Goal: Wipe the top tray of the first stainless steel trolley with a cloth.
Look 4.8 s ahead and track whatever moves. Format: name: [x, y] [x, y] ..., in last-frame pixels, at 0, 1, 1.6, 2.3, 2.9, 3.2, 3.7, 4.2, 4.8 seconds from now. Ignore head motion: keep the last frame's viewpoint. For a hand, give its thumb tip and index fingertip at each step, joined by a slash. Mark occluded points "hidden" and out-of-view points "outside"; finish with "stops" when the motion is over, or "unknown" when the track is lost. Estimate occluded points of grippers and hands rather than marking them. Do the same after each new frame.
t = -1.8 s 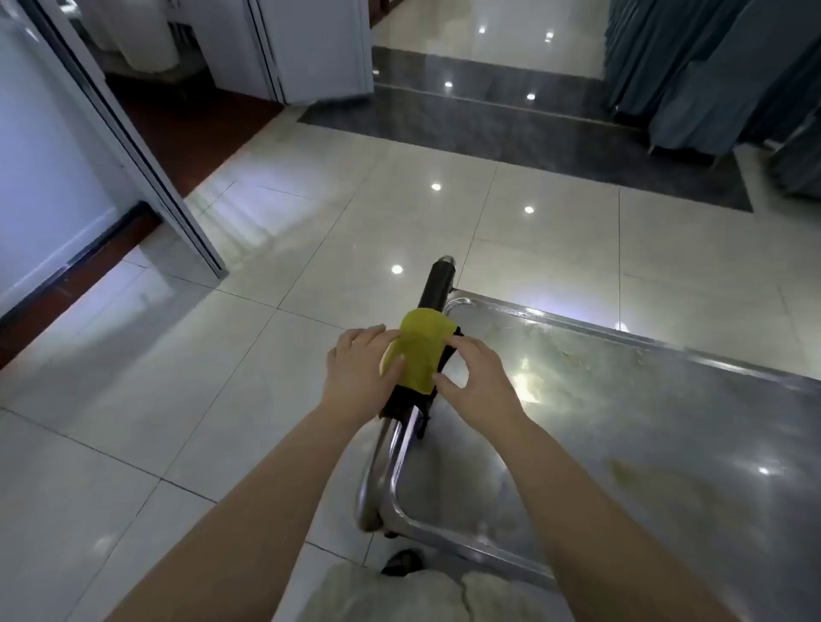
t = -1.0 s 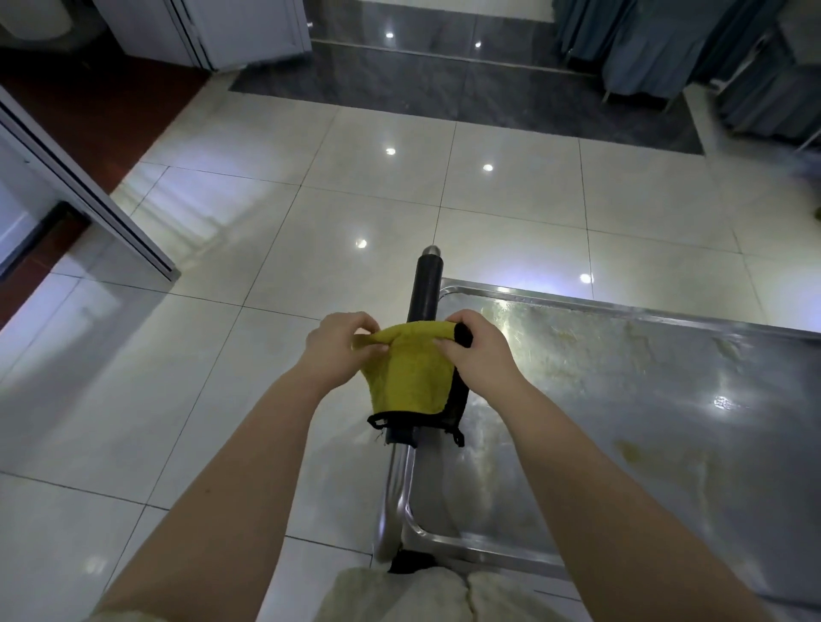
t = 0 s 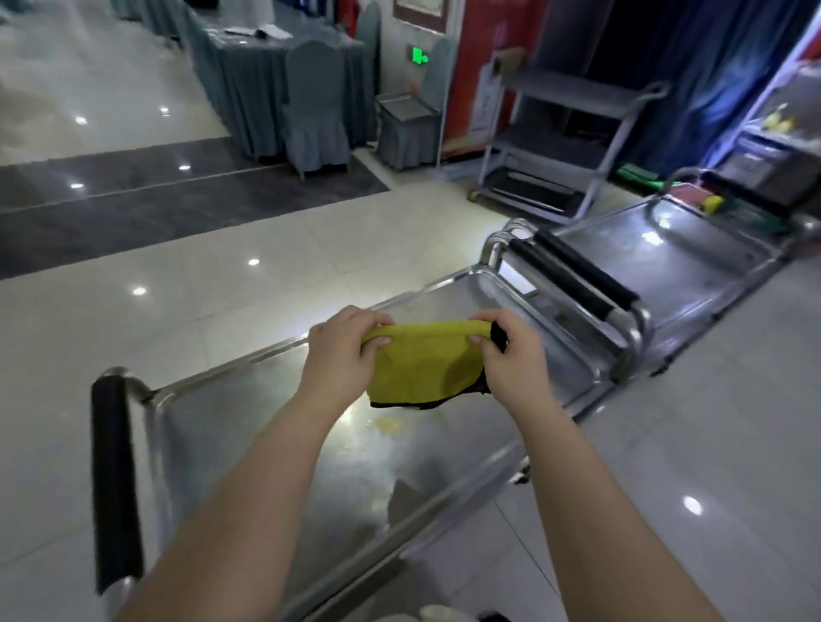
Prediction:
yellow cloth with black trim: [431, 364] [582, 384] [567, 386] [510, 322] [512, 327] [478, 292] [537, 378] [449, 301] [514, 395]
left hand: [382, 338]/[393, 326] [545, 367]/[542, 362] [479, 362]/[461, 345] [471, 362]/[454, 345] [473, 360]/[454, 346] [469, 358]/[452, 342] [471, 358]/[453, 344] [425, 350]/[399, 336] [422, 354]/[400, 337]
right hand: [478, 333]/[471, 319] [608, 351]/[602, 339] [542, 401]/[542, 372] [485, 336]/[484, 310] [488, 338]/[483, 317] [452, 298]/[453, 280] [520, 398]/[507, 377] [423, 308]/[423, 289] [510, 430]/[484, 403]

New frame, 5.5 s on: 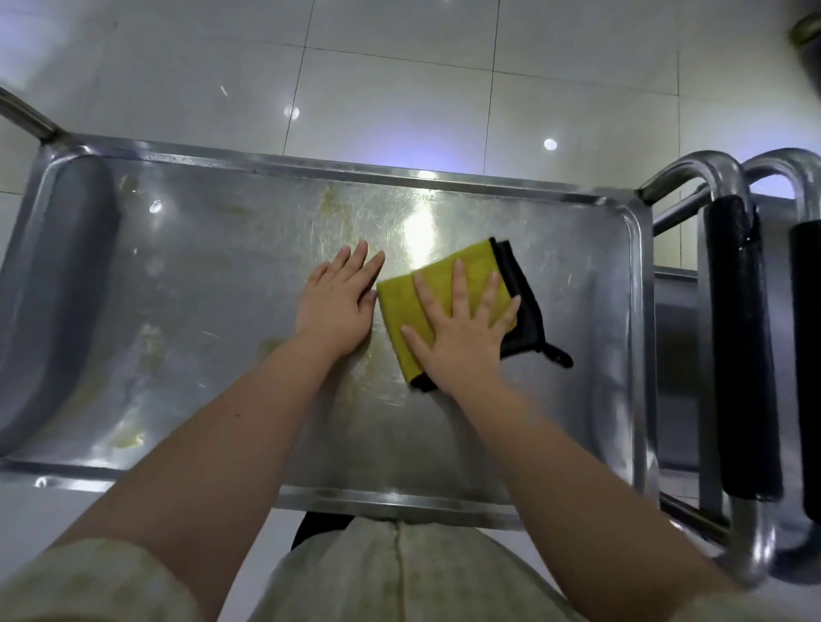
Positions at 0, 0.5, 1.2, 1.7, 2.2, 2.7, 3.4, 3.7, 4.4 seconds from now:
yellow cloth with black trim: [458, 312] [459, 458] [355, 433] [400, 234] [343, 401] [338, 255] [353, 268] [373, 246] [275, 241]
left hand: [371, 285]/[377, 246] [312, 319]/[304, 275] [276, 308]/[282, 269] [277, 303]/[282, 261] [276, 302]/[278, 257] [251, 292]/[261, 255] [241, 287]/[261, 257] [239, 285]/[260, 259] [177, 271]/[189, 240]
right hand: [403, 323]/[423, 272] [401, 478]/[420, 420] [301, 423]/[339, 380] [345, 225]/[379, 189] [291, 402]/[319, 357] [285, 257]/[312, 214] [306, 247]/[342, 214] [336, 218]/[360, 203] [231, 236]/[241, 220]

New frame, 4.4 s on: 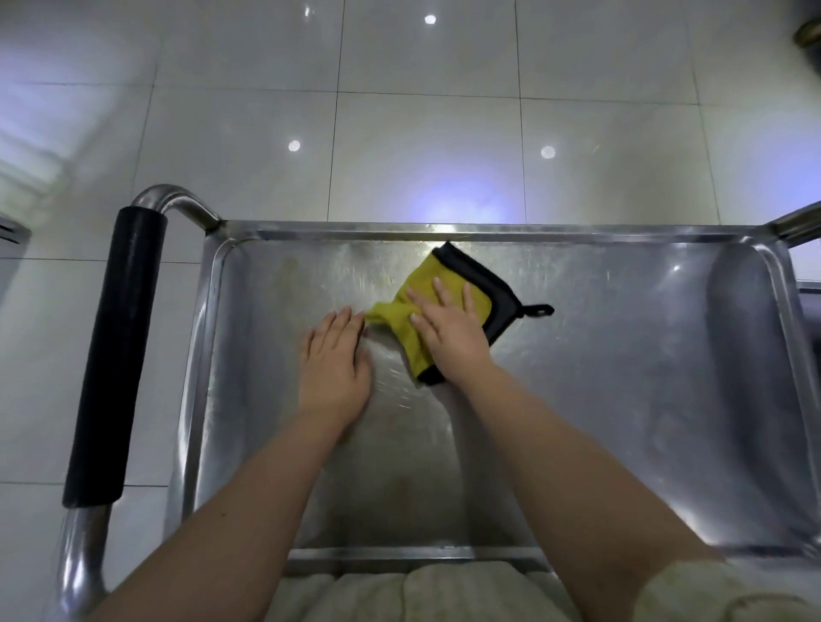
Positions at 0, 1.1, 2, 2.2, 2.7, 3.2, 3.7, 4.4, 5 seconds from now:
yellow cloth with black trim: [448, 309] [535, 468] [801, 489] [713, 476] [780, 445] [564, 437] [731, 397] [649, 336] [756, 305]
left hand: [361, 348]/[358, 314] [475, 434]/[476, 384] [540, 458]/[517, 405] [526, 448]/[511, 401] [518, 443]/[510, 401] [496, 419]/[485, 372] [525, 379]/[516, 339] [526, 373]/[519, 336] [552, 343]/[522, 284]
right hand: [412, 310]/[406, 290] [485, 501]/[483, 443] [724, 471]/[768, 434] [643, 473]/[671, 426] [721, 453]/[742, 398] [515, 461]/[518, 405] [679, 392]/[702, 349] [609, 350]/[617, 299] [707, 302]/[734, 265]

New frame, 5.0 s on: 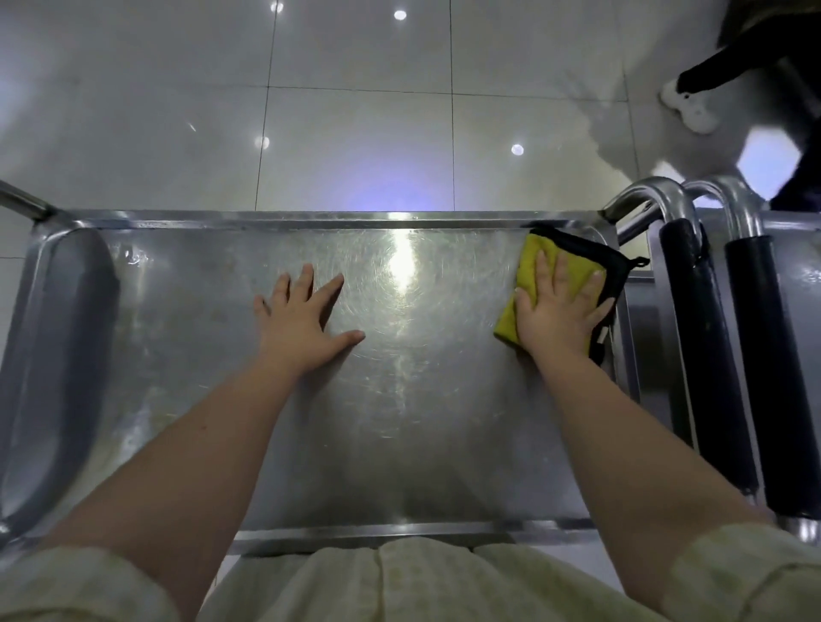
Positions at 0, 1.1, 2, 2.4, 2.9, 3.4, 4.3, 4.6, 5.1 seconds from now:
yellow cloth with black trim: [562, 292] [376, 280] [289, 270] [281, 270] [194, 310] [181, 322] [145, 322] [280, 390] [146, 425]
left hand: [362, 331]/[339, 274] [329, 321]/[309, 270] [160, 326]/[159, 289] [144, 330]/[150, 289] [107, 314]/[128, 282] [218, 329]/[200, 277] [191, 339]/[172, 290] [323, 426]/[313, 365] [185, 452]/[168, 390]
right hand: [519, 289]/[546, 254] [336, 297]/[335, 256] [247, 267]/[263, 232] [250, 273]/[259, 236] [151, 322]/[159, 280] [278, 319]/[288, 285] [316, 331]/[324, 295] [361, 381]/[374, 344] [349, 390]/[366, 350]

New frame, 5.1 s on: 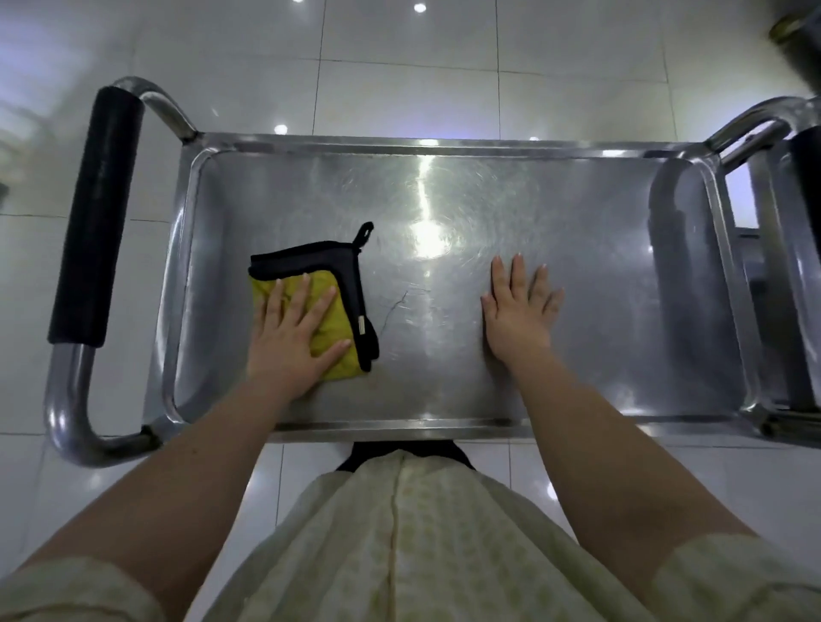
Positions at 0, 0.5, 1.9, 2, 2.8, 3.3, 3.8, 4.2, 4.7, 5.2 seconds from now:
yellow cloth with black trim: [312, 312] [370, 337] [346, 358] [317, 363] [254, 355] [186, 360] [311, 288] [227, 249] [199, 236] [322, 176]
left hand: [347, 338]/[328, 283] [418, 372]/[398, 313] [391, 387]/[356, 329] [364, 387]/[325, 331] [314, 369]/[286, 320] [225, 368]/[213, 325] [354, 307]/[351, 263] [269, 255]/[241, 213] [242, 245]/[215, 203] [360, 189]/[353, 152]
right hand: [487, 293]/[501, 258] [479, 350]/[494, 314] [479, 357]/[498, 318] [479, 357]/[498, 318] [395, 338]/[408, 301] [370, 338]/[382, 300] [364, 330]/[382, 294] [362, 324]/[375, 288] [352, 253]/[363, 219] [353, 258]/[370, 230]

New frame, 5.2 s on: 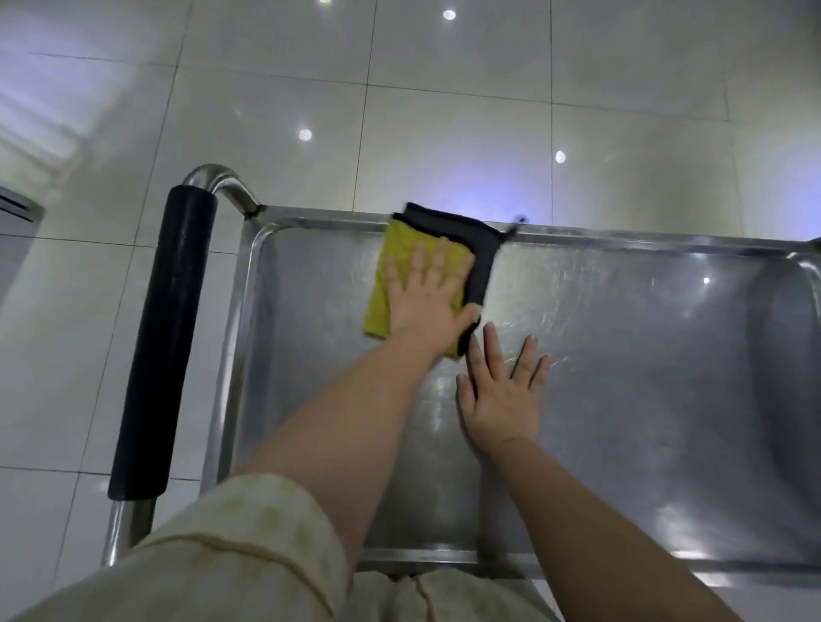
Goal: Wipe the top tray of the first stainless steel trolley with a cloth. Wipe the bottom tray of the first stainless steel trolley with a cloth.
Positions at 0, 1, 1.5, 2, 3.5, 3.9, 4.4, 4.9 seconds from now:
yellow cloth with black trim: [432, 281] [302, 474] [393, 283] [463, 293] [511, 577] outside outside [645, 533]
left hand: [477, 301]/[467, 255] [348, 494]/[323, 440] [439, 297]/[415, 250] [509, 318]/[499, 269] [480, 578]/[469, 543] outside outside [617, 541]/[606, 525]
right hand: [464, 375]/[478, 338] [463, 373]/[479, 331] [459, 374]/[475, 334] [522, 365]/[531, 326] [575, 576]/[562, 549] outside outside [691, 525]/[685, 505]

